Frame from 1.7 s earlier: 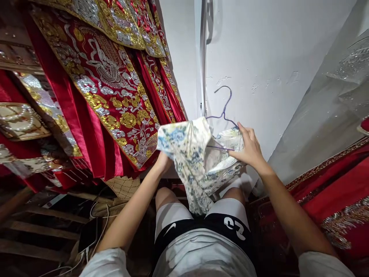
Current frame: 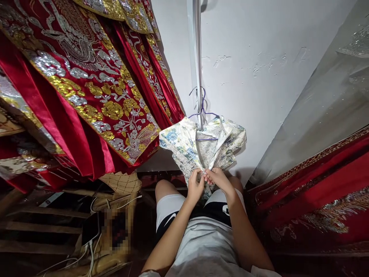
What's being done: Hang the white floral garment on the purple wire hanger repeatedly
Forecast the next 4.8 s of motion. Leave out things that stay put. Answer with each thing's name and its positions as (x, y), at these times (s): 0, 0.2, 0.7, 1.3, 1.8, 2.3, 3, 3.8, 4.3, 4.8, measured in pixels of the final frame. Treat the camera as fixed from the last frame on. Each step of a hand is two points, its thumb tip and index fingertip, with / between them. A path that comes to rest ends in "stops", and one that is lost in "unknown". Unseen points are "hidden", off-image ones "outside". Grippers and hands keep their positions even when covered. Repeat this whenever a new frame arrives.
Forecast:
white floral garment: (202, 152) (202, 151) (197, 153) (199, 156) (205, 163) (207, 174) (211, 169) (199, 164) (209, 159) (210, 156)
left hand: (204, 176)/(204, 174) (204, 175)/(205, 176) (204, 178)/(204, 181) (177, 119)/(179, 122) (179, 155)/(179, 158) (203, 160)/(206, 152) (194, 173)/(189, 174) (174, 130)/(180, 125) (173, 126)/(173, 122) (174, 119)/(175, 122)
right hand: (201, 168)/(205, 178) (203, 171)/(207, 179) (204, 125)/(206, 131) (203, 149)/(206, 153) (207, 168)/(211, 174) (202, 164)/(201, 166) (222, 142)/(213, 135) (224, 150)/(217, 141) (236, 130)/(235, 135) (245, 124)/(235, 130)

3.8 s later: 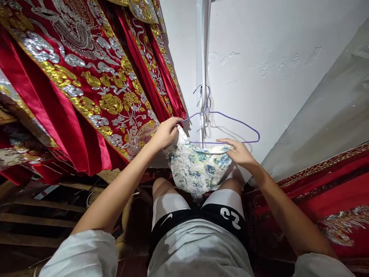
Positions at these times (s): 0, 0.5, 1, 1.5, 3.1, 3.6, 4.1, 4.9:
white floral garment: (199, 165) (211, 161) (211, 157) (229, 153) (189, 154) (194, 159) (191, 162) (197, 154)
purple wire hanger: (213, 125) (206, 118) (210, 115) (227, 102) (187, 113) (196, 123) stops
left hand: (175, 129)/(182, 123) (175, 124)/(175, 121) (177, 117)/(177, 120) (199, 107)/(198, 113) (163, 165)/(171, 163) (194, 181)/(187, 172) (194, 187)/(189, 174) (193, 182)/(191, 179)
right hand: (226, 152)/(220, 142) (241, 132)/(238, 137) (251, 126)/(239, 133) (278, 133)/(272, 126) (213, 125)/(214, 107) (212, 157)/(217, 144) (199, 170)/(202, 180) (195, 180)/(196, 188)

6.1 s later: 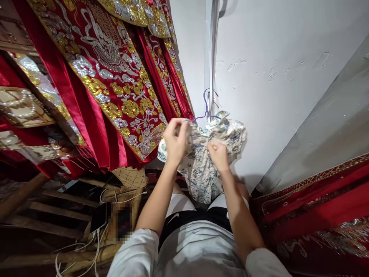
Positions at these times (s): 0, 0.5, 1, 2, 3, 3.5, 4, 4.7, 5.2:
white floral garment: (203, 158) (208, 167) (219, 192) (208, 175) (209, 163) (221, 163) (216, 162) (206, 174) (189, 210)
purple wire hanger: (206, 119) (206, 119) (206, 119) (206, 119) (210, 124) (211, 123) (208, 122) (173, 138) (191, 159)
left hand: (185, 125)/(187, 126) (181, 159)/(181, 161) (222, 177)/(222, 160) (179, 161)/(175, 162) (178, 138)/(179, 137) (181, 131)/(180, 133) (183, 125)/(181, 128) (183, 140)/(183, 142) (214, 157)/(212, 142)
right hand: (208, 146)/(211, 153) (208, 177)/(214, 183) (215, 165)/(207, 169) (229, 151)/(221, 152) (239, 137)/(242, 130) (253, 142)/(256, 145) unknown

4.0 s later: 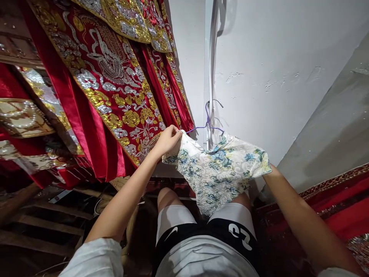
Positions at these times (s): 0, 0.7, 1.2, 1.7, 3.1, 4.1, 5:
white floral garment: (216, 169) (206, 184) (189, 223) (204, 167) (204, 166) (210, 162) (208, 162)
purple wire hanger: (208, 129) (173, 146) (193, 170) (224, 130) (210, 132) stops
left hand: (182, 133)/(180, 135) (182, 148)/(182, 149) (214, 166)/(212, 150) (177, 147)/(188, 148) (194, 185)/(192, 180) (209, 188)/(208, 193) (175, 131)/(177, 132)

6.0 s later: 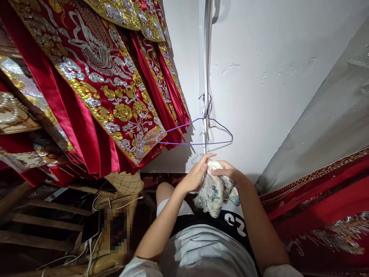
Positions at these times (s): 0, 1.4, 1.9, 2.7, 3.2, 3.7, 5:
white floral garment: (213, 190) (206, 170) (213, 161) (210, 159) (221, 156) (216, 214) (198, 158)
purple wire hanger: (199, 131) (222, 126) (208, 121) (206, 119) (218, 110) (203, 163) (202, 115)
left hand: (210, 166)/(216, 163) (187, 132)/(189, 135) (178, 130)/(176, 133) (176, 148)/(176, 149) (198, 121)/(201, 117) (206, 162)/(199, 165) (182, 168)/(184, 167)

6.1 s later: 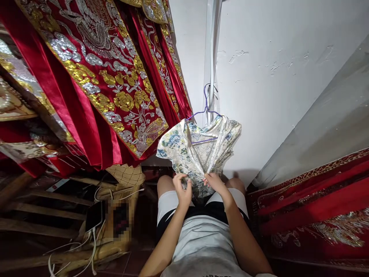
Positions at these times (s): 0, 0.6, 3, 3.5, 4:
white floral garment: (199, 155) (204, 154) (218, 175) (213, 168) (209, 163)
left hand: (188, 180)/(185, 176) (202, 177)/(204, 181) (219, 162)/(219, 161) (195, 175)/(188, 178) (176, 154)/(174, 156)

